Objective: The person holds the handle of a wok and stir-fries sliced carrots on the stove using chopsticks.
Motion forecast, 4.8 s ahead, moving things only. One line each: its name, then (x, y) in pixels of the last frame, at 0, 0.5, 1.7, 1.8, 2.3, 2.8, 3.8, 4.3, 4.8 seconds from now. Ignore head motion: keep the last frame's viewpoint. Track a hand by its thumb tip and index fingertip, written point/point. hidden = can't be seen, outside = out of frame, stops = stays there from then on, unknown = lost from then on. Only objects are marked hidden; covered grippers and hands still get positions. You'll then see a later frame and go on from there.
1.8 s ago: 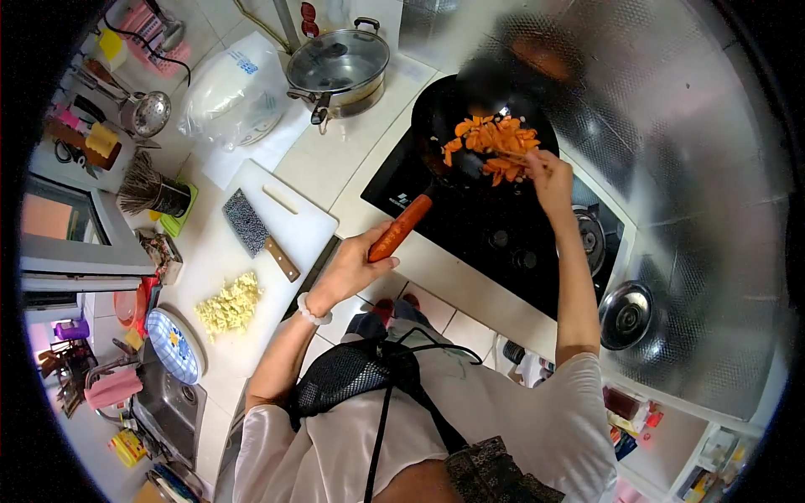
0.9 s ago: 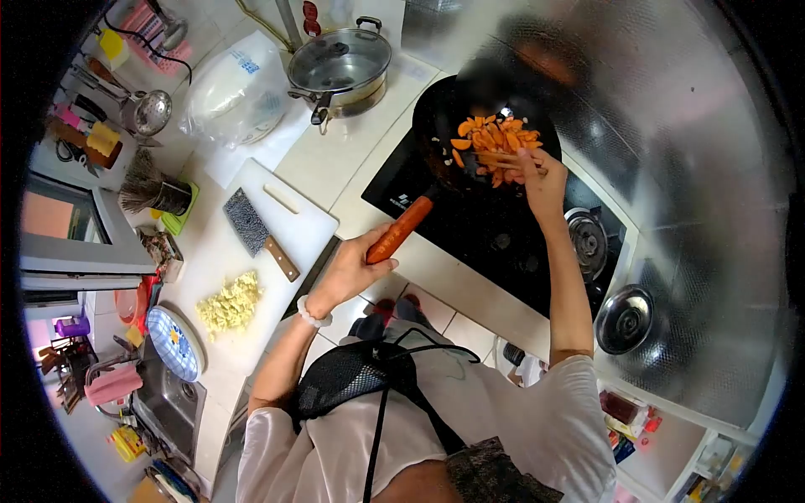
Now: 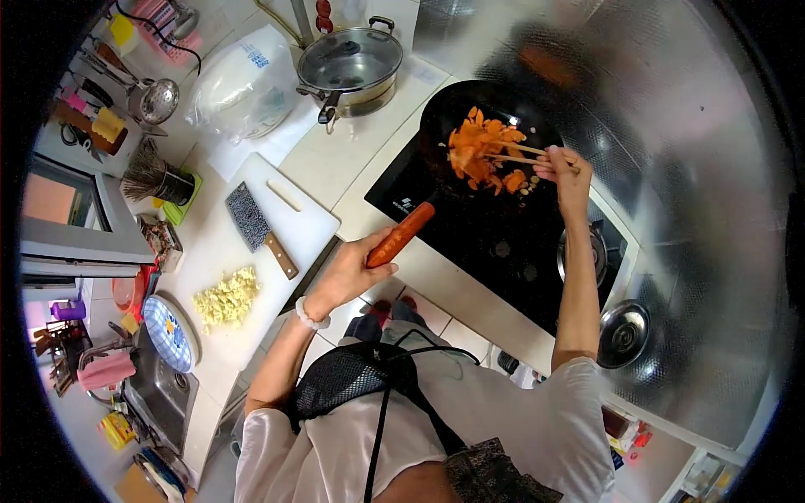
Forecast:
pair of wooden chopsticks: (523, 155) (550, 144) (508, 129) (506, 146) (515, 153) (536, 164) (513, 176) (539, 167) (505, 174)
right hand: (552, 146)/(543, 151) (571, 133)/(564, 140) (520, 126)/(516, 130) (519, 133)/(517, 141) (532, 141)/(526, 144) (552, 147)/(546, 155) (543, 164)/(534, 169) (552, 155)/(548, 160) (522, 167)/(517, 170)

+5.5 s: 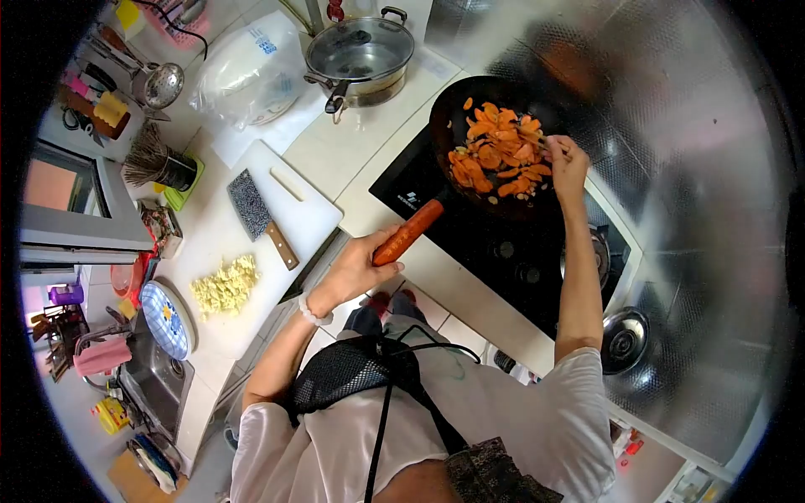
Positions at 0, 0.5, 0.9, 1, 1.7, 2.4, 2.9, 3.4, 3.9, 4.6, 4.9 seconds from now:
pair of wooden chopsticks: (540, 141) (530, 140) (515, 174) (532, 161) (506, 189) (510, 150) (538, 133) (517, 107) (515, 123) (506, 182) (541, 177)
sliced carrots: (499, 152) (494, 155) (495, 156) (502, 156) (488, 167) (479, 154) (494, 158) (496, 159) (496, 160) (500, 161) (508, 160)
left hand: (400, 267)/(400, 226) (398, 270)/(397, 230) (401, 268)/(399, 228) (402, 268)/(399, 228) (394, 264)/(393, 226) (372, 241)/(377, 204) (371, 244)/(376, 206) (374, 242)/(378, 206) stops
right hand: (552, 137)/(549, 140) (532, 138)/(530, 143) (528, 167)/(524, 167) (548, 154)/(540, 156) (527, 178)/(518, 181) (525, 142)/(521, 146) (560, 133)/(553, 139) (530, 105)/(528, 106) (526, 109)/(519, 117) (521, 180)/(515, 177) (560, 179)/(557, 179)

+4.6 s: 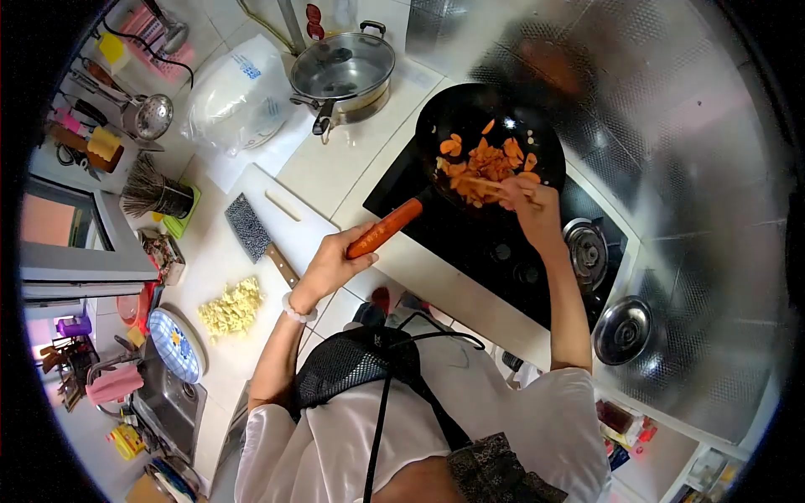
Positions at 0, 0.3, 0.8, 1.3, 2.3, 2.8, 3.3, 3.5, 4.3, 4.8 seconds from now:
pair of wooden chopsticks: (493, 187) (527, 180) (533, 175) (517, 163) (507, 150) (521, 147) (517, 158) (498, 150) (520, 174) (564, 165)
sliced carrots: (485, 167) (493, 166) (493, 158) (490, 149) (475, 154) (489, 151) (486, 154) (487, 153) (482, 159) (492, 151)
right hand: (508, 185)/(502, 182) (545, 180)/(543, 179) (547, 171)/(543, 176) (537, 160)/(529, 161) (535, 140)/(525, 143) (539, 137)/(535, 141) (526, 141)/(526, 152) (513, 142)/(503, 144) (548, 159)/(536, 166) (586, 160)/(579, 162)

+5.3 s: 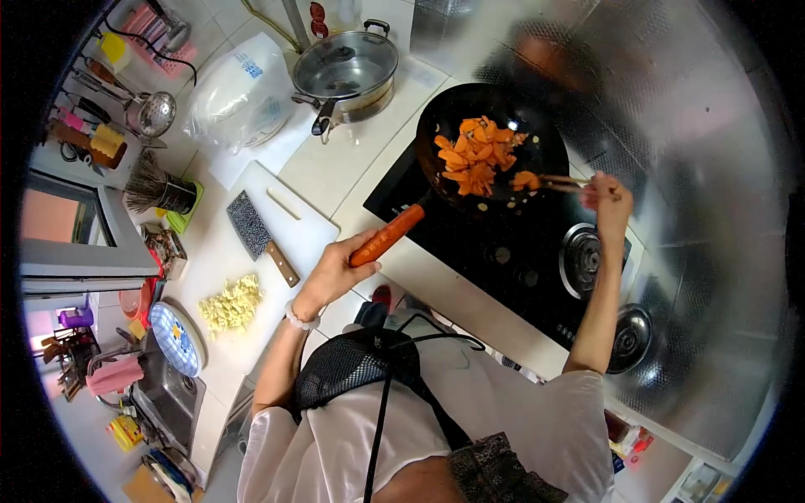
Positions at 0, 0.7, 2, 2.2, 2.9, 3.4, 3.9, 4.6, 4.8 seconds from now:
pair of wooden chopsticks: (566, 185) (521, 163) (529, 154) (530, 141) (517, 144) (485, 175) (498, 201) (534, 167) (557, 163)
sliced carrots: (479, 155) (479, 156) (486, 161) (484, 161) (484, 163) (484, 167) (496, 162) (503, 149) (500, 149)
right hand: (598, 171)/(590, 176) (537, 144)/(530, 153) (544, 151)/(537, 152) (544, 145)/(541, 147) (523, 132)/(515, 137) (512, 163)/(499, 167) (520, 203)/(513, 199) (534, 170)/(535, 167) (581, 162)/(572, 164)

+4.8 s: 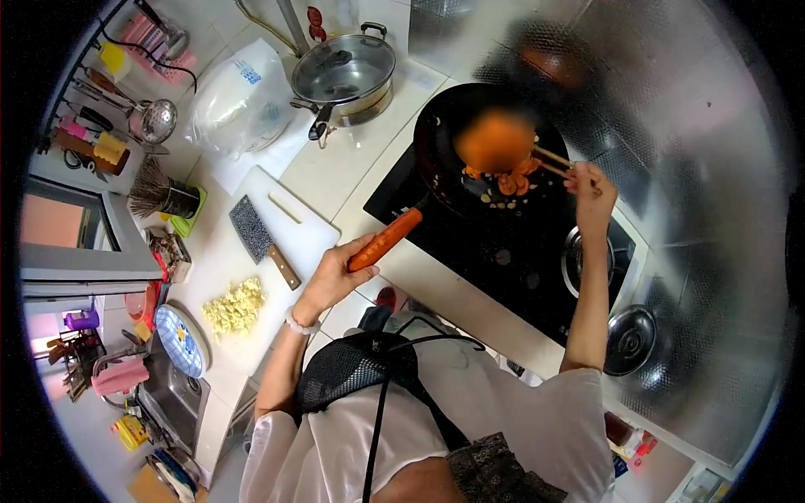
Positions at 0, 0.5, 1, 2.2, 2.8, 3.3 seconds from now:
pair of wooden chopsticks: (555, 163) (495, 174) (531, 140) (544, 137) (517, 166) (504, 182)
sliced carrots: (497, 150) (477, 159) (496, 157) (495, 161) (484, 165) (478, 163)
right hand: (579, 162)/(571, 163) (523, 162)/(511, 164) (542, 134)/(536, 137) (563, 134)/(557, 138) (531, 163)/(527, 161) (536, 178)/(527, 181)

